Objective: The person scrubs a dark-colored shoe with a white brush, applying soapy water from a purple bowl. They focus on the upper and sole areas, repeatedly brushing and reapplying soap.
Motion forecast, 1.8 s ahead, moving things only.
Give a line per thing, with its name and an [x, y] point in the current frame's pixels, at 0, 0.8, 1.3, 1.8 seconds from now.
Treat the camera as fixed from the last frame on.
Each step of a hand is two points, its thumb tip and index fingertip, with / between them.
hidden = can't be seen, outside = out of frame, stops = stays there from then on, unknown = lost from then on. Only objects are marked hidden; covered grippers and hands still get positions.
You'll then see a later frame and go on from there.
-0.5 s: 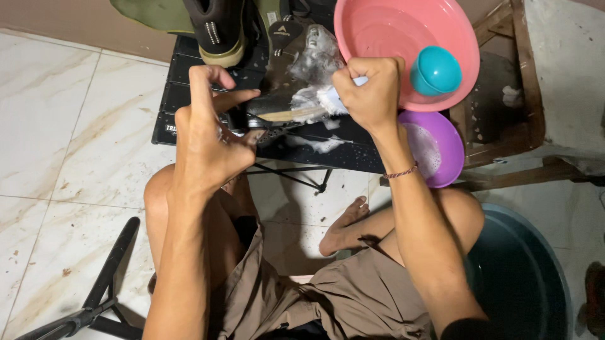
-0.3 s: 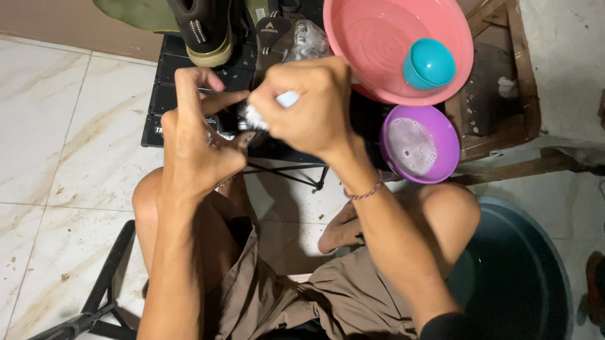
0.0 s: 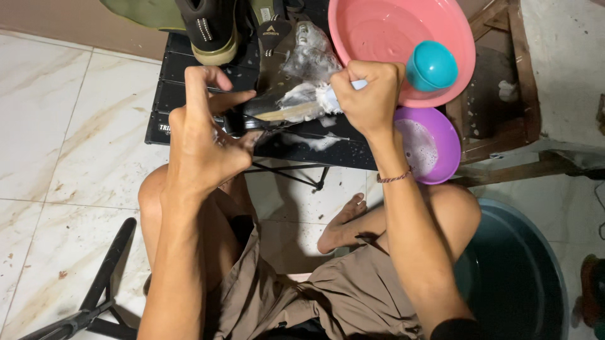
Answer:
white scrub brush: [337, 94] [280, 118] [284, 128] [285, 117]
dark soapy shoe: [288, 80] [288, 66] [298, 73] [295, 66]
left hand: [245, 137]/[222, 91] [257, 143]/[234, 98] [260, 144]/[248, 104] [259, 146]/[245, 109]
right hand: [339, 75]/[352, 102] [284, 87]/[304, 116] [286, 95]/[306, 120] [287, 91]/[312, 115]

